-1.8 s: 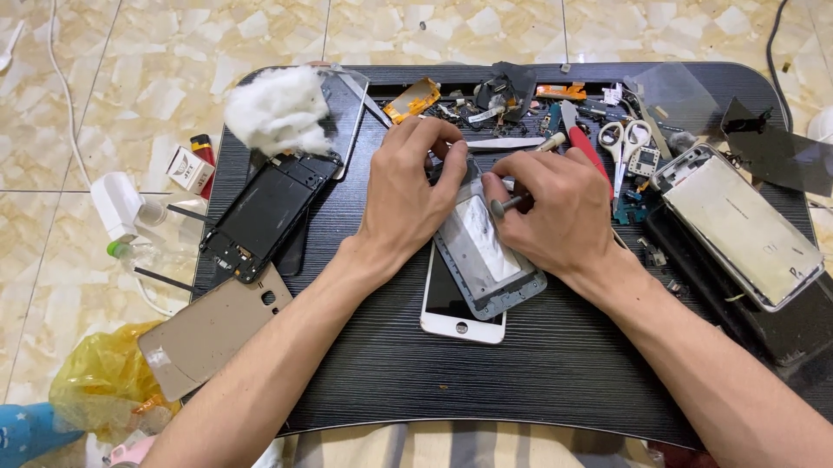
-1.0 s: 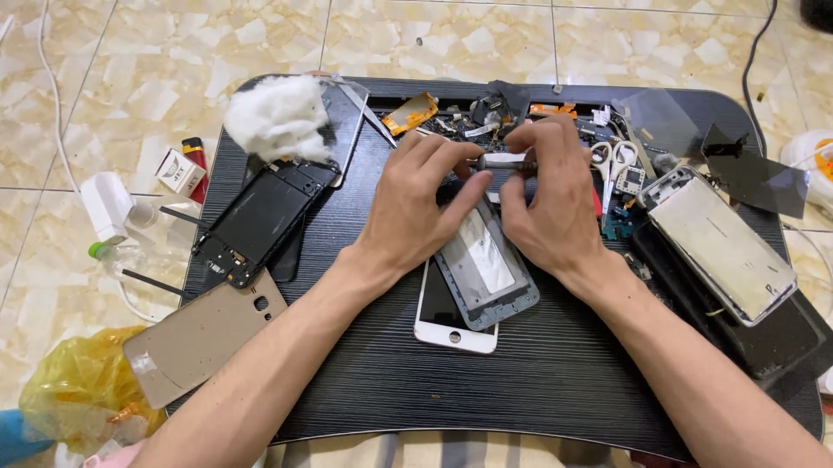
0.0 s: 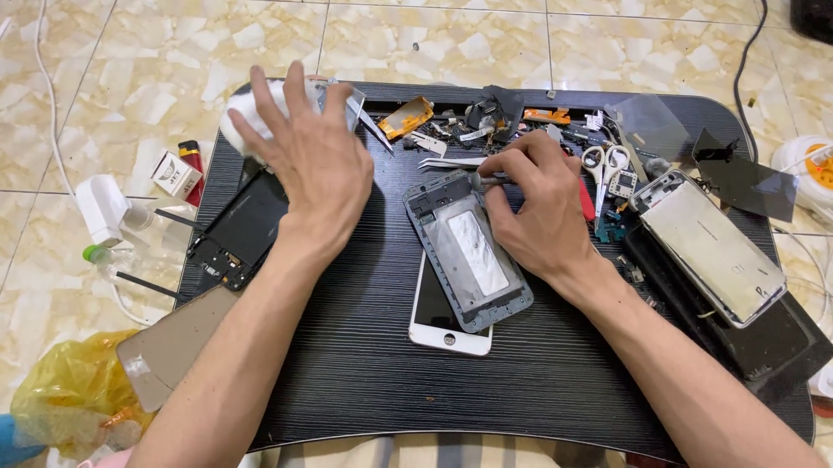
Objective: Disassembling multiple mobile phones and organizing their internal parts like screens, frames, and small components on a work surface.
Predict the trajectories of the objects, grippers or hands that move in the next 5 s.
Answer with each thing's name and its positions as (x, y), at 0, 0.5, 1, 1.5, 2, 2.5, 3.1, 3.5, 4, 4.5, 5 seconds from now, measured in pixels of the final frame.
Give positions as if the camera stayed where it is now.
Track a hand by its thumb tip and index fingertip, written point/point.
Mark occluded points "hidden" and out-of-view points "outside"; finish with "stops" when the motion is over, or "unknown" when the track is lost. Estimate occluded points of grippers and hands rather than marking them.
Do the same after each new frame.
small screwdriver with grey cap: (495, 181) (496, 182) (494, 181) (494, 182) (493, 184) (493, 183) (532, 164) (530, 159) (520, 166) (524, 165) (520, 174)
white cotton wad: (267, 120) (319, 96) (313, 120) (321, 120) (328, 131) stops
small black phone cover with orange flex: hidden (266, 114) (266, 114) (266, 114) (265, 111) (254, 83) (472, 136) (492, 125) (474, 125) (480, 129) (484, 129)
left hand: (335, 136)/(351, 99) (356, 123)/(390, 111) (354, 143)/(382, 127) (395, 121)/(356, 108) (274, 113)/(236, 97) (271, 95)/(234, 69) (466, 171)/(453, 94) (475, 145)/(476, 130) (440, 115)/(464, 132) (454, 130)/(468, 132) (461, 147)/(471, 133)
right hand: (494, 187)/(484, 177) (496, 183)/(482, 176) (497, 184)/(481, 178) (495, 190)/(485, 178) (494, 191)/(482, 181) (496, 190)/(484, 181) (512, 161)/(520, 134) (525, 159)/(531, 109) (515, 162)/(501, 127) (516, 159)/(506, 131) (503, 167)/(498, 131)

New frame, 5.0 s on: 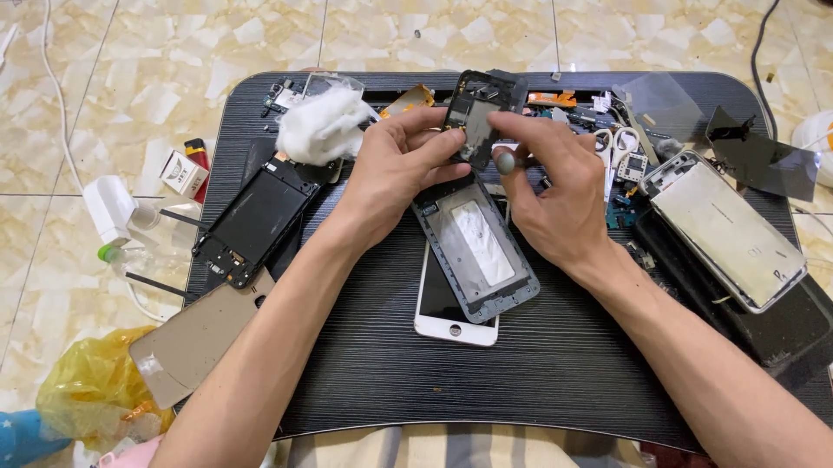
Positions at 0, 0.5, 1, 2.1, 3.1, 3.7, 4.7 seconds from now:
small screwdriver with grey cap: (517, 162) (515, 160) (510, 165) (502, 165) (329, 199) (296, 329) (225, 347)
white cotton wad: (323, 125) (323, 125) (323, 125) (318, 113) (272, 131) (287, 141) (287, 141)
small black phone cover with orange flex: (478, 117) (476, 114) (478, 107) (469, 137) (317, 148) (314, 152) (316, 158)
gold phone back cover: (197, 338) (197, 338) (197, 338) (197, 338) (197, 338) (238, 389) (276, 391)
left hand: (455, 137)/(466, 122) (465, 157)/(470, 125) (451, 151)/(450, 129) (336, 114)/(339, 100) (309, 132)/(299, 112) (305, 136)/(294, 119) (310, 145)/(301, 123)
right hand: (499, 156)/(493, 119) (512, 166)/(490, 120) (506, 168)/(480, 121) (486, 153)/(476, 135) (331, 194)/(320, 185) (298, 330)/(306, 321) (246, 331)/(228, 313)

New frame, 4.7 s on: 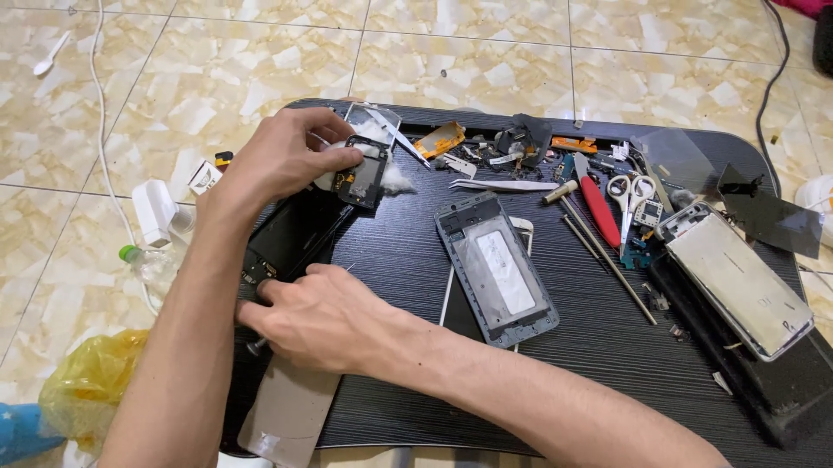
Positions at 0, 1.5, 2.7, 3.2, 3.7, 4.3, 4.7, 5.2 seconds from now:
small screwdriver with grey cap: (259, 344) (515, 232) (529, 230) (551, 199) (552, 207) (564, 201) (568, 199) (575, 191)
grey phone body with silver panel: (496, 270) (496, 270) (504, 276) (514, 251) (516, 253) (515, 247) (519, 248) (523, 248)
small black phone cover with orange flex: (361, 173) (373, 167) (384, 171) stops
black U-shaped plastic phone frame: hidden (453, 206) (493, 227) (506, 192) (507, 196) (518, 188) (522, 186) (528, 174)
left hand: (357, 161)/(349, 140) (374, 143)/(357, 121) (474, 217)/(454, 212) (507, 175)/(499, 158) (476, 155)/(500, 145) (443, 139)/(493, 145) (451, 137)/(495, 153) (473, 136)/(512, 161)
right hand: (280, 330)/(265, 312) (490, 241)/(482, 218) (519, 233)/(513, 214) (540, 197)/(542, 188) (538, 196)/(545, 195) (553, 191)/(556, 189) (559, 192)/(561, 187) (558, 187)/(570, 182)

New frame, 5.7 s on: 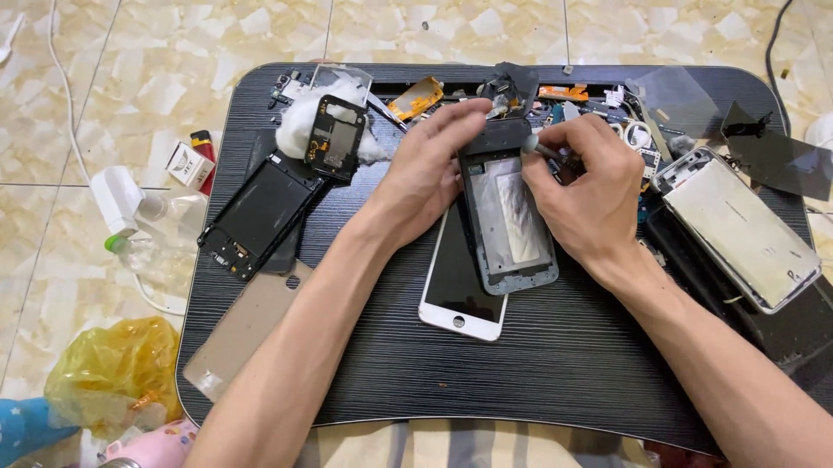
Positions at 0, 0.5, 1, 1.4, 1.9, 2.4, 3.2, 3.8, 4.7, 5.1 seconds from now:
small screwdriver with grey cap: (545, 151) (545, 149) (550, 145) (543, 149) (589, 131) (587, 132) (633, 113) (616, 119) (544, 157) (547, 151)
grey phone body with silver panel: (509, 212) (508, 203) (509, 200) (499, 193) (498, 177) (476, 131) (501, 137) (486, 136) (489, 162) (491, 164)
black U-shaped plastic phone frame: (497, 147) (492, 143) (493, 141) (485, 132) (609, 68) (570, 65) (629, 42) (553, 84) (503, 102) (506, 103)
left hand: (478, 122)/(497, 107) (479, 147)/(487, 97) (488, 157)/(494, 97) (468, 135)/(484, 96) (443, 119)/(475, 97) (387, 96)/(426, 84) (420, 97)/(487, 95) (420, 111)/(479, 94) (466, 127)/(498, 121) (462, 130)/(496, 126)
right hand: (530, 151)/(539, 146) (533, 150)/(540, 142) (535, 146)/(540, 133) (526, 149)/(528, 127) (567, 126)/(566, 104) (576, 131)/(554, 122) (587, 111)/(586, 100) (590, 117)/(579, 103) (524, 159)/(524, 133) (527, 151)/(530, 129)

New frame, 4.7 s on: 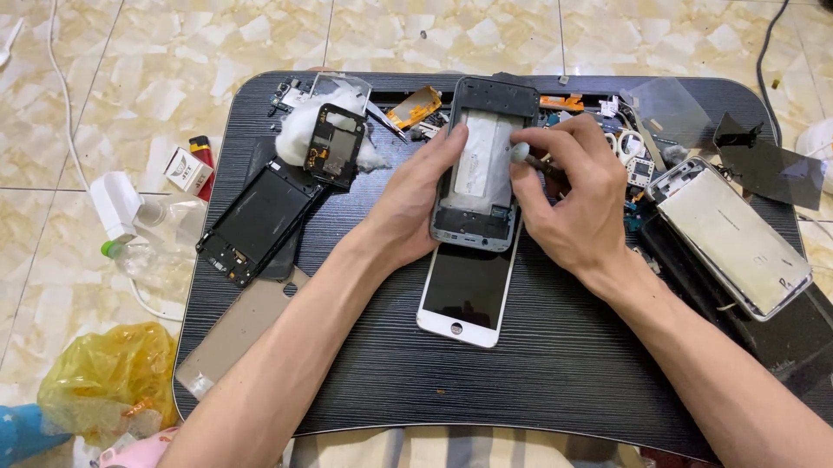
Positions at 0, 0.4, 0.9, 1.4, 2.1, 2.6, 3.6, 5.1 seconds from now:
small screwdriver with grey cap: (536, 161) (539, 156) (544, 153) (564, 142) (573, 135) (566, 131) (570, 131) (547, 145)
grey phone body with silver panel: (483, 166) (485, 169) (482, 168) (483, 172) (487, 175) (489, 181) (483, 194) (494, 203)
black U-shaped plastic phone frame: (496, 108) (499, 108) (496, 107) (500, 108) (504, 115) (507, 119) (507, 133) (500, 137)
left hand: (459, 132)/(491, 126) (455, 136)/(489, 131) (460, 142)/(490, 130) (459, 140)/(492, 138) (462, 139)/(502, 143) (458, 136)/(503, 151) (476, 131)/(501, 135) (475, 158)/(500, 143)
right hand: (517, 163)/(517, 138) (520, 156)/(522, 134) (521, 147)/(517, 129) (539, 140)/(541, 119) (545, 134)/(549, 111) (543, 137)/(561, 107) (550, 136)/(547, 122) (509, 169)/(520, 112)

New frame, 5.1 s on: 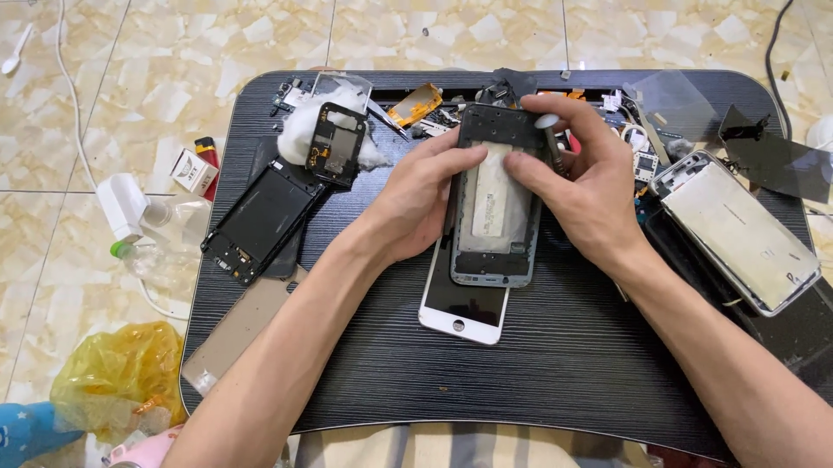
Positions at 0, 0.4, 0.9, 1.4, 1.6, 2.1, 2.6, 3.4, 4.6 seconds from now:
small screwdriver with grey cap: (551, 139) (553, 138) (555, 135) (559, 131) (567, 128) (571, 130) (574, 129) (565, 132) (566, 130)
grey phone body with silver panel: (497, 199) (497, 199) (501, 201) (499, 203) (495, 205) (490, 208) (488, 211) (481, 214) (478, 222)
black U-shaped plastic phone frame: (502, 131) (503, 135) (506, 136) (503, 138) (503, 140) (503, 143) (506, 147) (499, 148) (495, 156)
left hand: (477, 153)/(502, 138) (475, 157)/(504, 137) (480, 140)/(504, 137) (475, 140)/(494, 144) (473, 140)/(495, 142) (472, 132)/(502, 140) (470, 130)/(499, 153) (469, 130)/(492, 148) (457, 134)/(483, 159)
right hand: (512, 164)/(523, 106) (520, 156)/(524, 109) (524, 161)/(528, 111) (538, 142)/(528, 108) (544, 134)/(531, 115) (538, 143)/(531, 118) (553, 131)/(530, 120) (537, 140)/(523, 130) (532, 145)/(518, 132)

